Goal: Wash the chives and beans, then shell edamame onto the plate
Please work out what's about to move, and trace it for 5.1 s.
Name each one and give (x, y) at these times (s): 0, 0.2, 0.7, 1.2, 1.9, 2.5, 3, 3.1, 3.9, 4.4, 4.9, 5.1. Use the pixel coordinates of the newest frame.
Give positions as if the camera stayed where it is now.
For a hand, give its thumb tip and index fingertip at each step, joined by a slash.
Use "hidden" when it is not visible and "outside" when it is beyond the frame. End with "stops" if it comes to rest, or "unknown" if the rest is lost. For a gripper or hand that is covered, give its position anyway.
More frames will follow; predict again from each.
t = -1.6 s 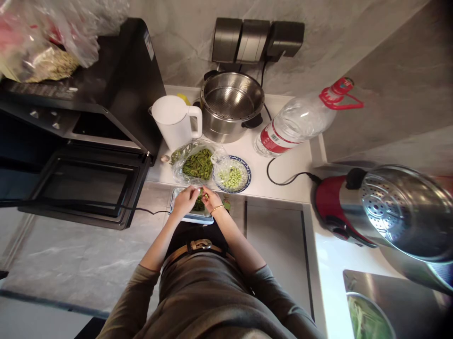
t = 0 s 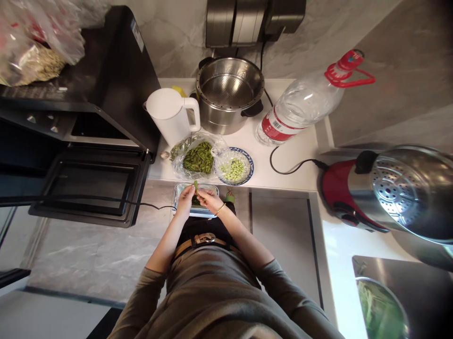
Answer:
green edamame pod: hidden hidden hidden hidden hidden hidden hidden hidden (203, 167) (203, 176) stops
handful of shelled edamame beans: hidden hidden hidden hidden (205, 198) (222, 194) (222, 191) (221, 191) hidden hidden hidden hidden
left hand: (194, 185)/(199, 186) (197, 187)/(200, 187) (198, 189)/(200, 187) (195, 188)/(197, 190) (194, 189)/(197, 186) (207, 169)/(208, 167) (203, 167)/(204, 164) (202, 165)/(202, 162) (203, 168)/(203, 165) (202, 178)/(200, 178) (204, 183)/(204, 189) (201, 180)/(198, 190)
right hand: (198, 190)/(197, 194) (198, 191)/(198, 192) (201, 187)/(202, 188) (200, 188)/(201, 192) (199, 192)/(200, 189) (222, 176)/(223, 183) (221, 178)/(221, 182) (219, 177)/(218, 182) (204, 163)/(208, 168) (203, 170)/(207, 176) (204, 173)/(202, 176) (202, 173)/(201, 177)

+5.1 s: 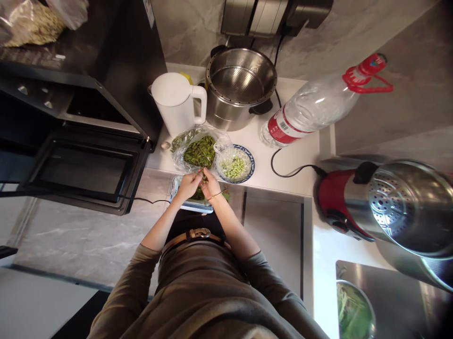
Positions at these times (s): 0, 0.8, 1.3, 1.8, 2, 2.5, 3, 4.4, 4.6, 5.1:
green edamame pod: hidden hidden hidden hidden hidden hidden hidden (197, 158) (200, 158) (203, 169)
left hand: (201, 174)/(197, 184) (200, 173)/(191, 179) (200, 173)/(198, 174) (195, 170)/(196, 177) (195, 171)/(195, 176) (196, 168)/(196, 174) (196, 165)/(197, 172) (199, 158)/(201, 158) (199, 157)/(200, 155) (202, 169)/(204, 169)

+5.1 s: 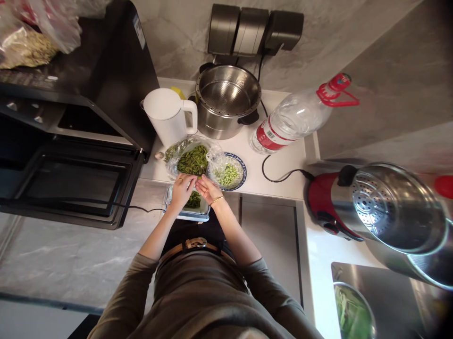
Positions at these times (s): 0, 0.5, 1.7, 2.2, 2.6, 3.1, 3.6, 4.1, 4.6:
green edamame pod: (196, 179) (196, 180) (194, 182) (193, 185) (193, 185) (191, 182) (191, 198) hidden hidden
left hand: (195, 179)/(197, 179) (195, 182)/(195, 184) (192, 187)/(194, 187) (192, 189)/(194, 189) (192, 190)/(193, 193) (190, 187)/(190, 191) (193, 200)/(191, 204) (197, 171)/(198, 171) (195, 172)/(194, 171)
right hand: (200, 176)/(202, 178) (198, 178)/(200, 180) (197, 184)/(197, 179) (195, 184)/(194, 184) (192, 185)/(193, 185) (192, 183)/(193, 182) (212, 177)/(208, 176) (212, 179)/(209, 179) (204, 172)/(201, 180)

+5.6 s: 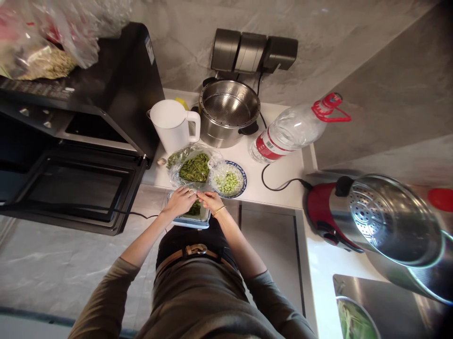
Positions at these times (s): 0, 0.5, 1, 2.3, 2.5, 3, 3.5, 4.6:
green edamame pod: (197, 193) (197, 203) (198, 198) hidden hidden hidden hidden hidden
green edamame pod: hidden hidden hidden (203, 176) (201, 176) (199, 176) (194, 179) (194, 183)
left hand: (195, 198)/(194, 199) (198, 208)/(195, 212) (197, 199)/(194, 200) (205, 173)/(201, 183) (201, 176)/(200, 185) (196, 176)/(196, 183) (194, 182)/(192, 184) (194, 186)/(193, 192)
right hand: (196, 192)/(199, 199) (203, 186)/(203, 193) (199, 194)/(202, 201) (205, 170)/(205, 180) (201, 170)/(203, 181) (199, 168)/(202, 178) (193, 173)/(198, 184) (193, 181)/(195, 186)

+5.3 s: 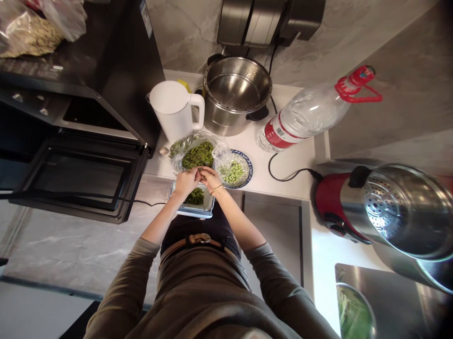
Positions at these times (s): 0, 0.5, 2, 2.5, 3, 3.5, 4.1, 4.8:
green edamame pod: (198, 171) (192, 192) hidden hidden hidden hidden hidden hidden
left hand: (196, 174)/(197, 176) (191, 192)/(195, 192) (198, 187)/(200, 187) (197, 167)/(200, 167) (203, 173)/(204, 172) (201, 178)/(200, 179) (206, 172)/(202, 184) (196, 172)/(197, 176)
right hand: (198, 171)/(199, 169) (215, 171)/(212, 167) (209, 169)/(207, 167) (210, 173)/(208, 170) (207, 167)/(206, 173) (205, 169)/(203, 175) (206, 169)/(201, 172) (201, 169)/(199, 172)

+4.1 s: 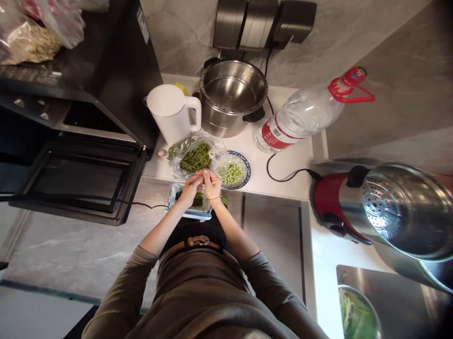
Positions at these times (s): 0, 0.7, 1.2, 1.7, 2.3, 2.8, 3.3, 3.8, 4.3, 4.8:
green edamame pod: (203, 172) (196, 174) (196, 171) (196, 175) (194, 172) (193, 170) (193, 174) (194, 172) (196, 176) (190, 171)
left hand: (203, 174)/(200, 185) (193, 173)/(195, 178) (195, 173)/(195, 175) (196, 178)/(196, 181) (194, 171)/(192, 181) (193, 173)/(191, 180) (190, 173)/(191, 180) (195, 175)/(196, 175) (195, 177)/(195, 181) (188, 170)/(189, 172)
right hand: (203, 170)/(198, 173) (198, 170)/(196, 173) (197, 170)/(196, 170) (196, 172)/(200, 176) (194, 170)/(196, 174) (194, 170)/(195, 170) (197, 169)/(196, 175) (196, 173)/(195, 171) (197, 174)/(201, 180) (193, 186)/(197, 189)

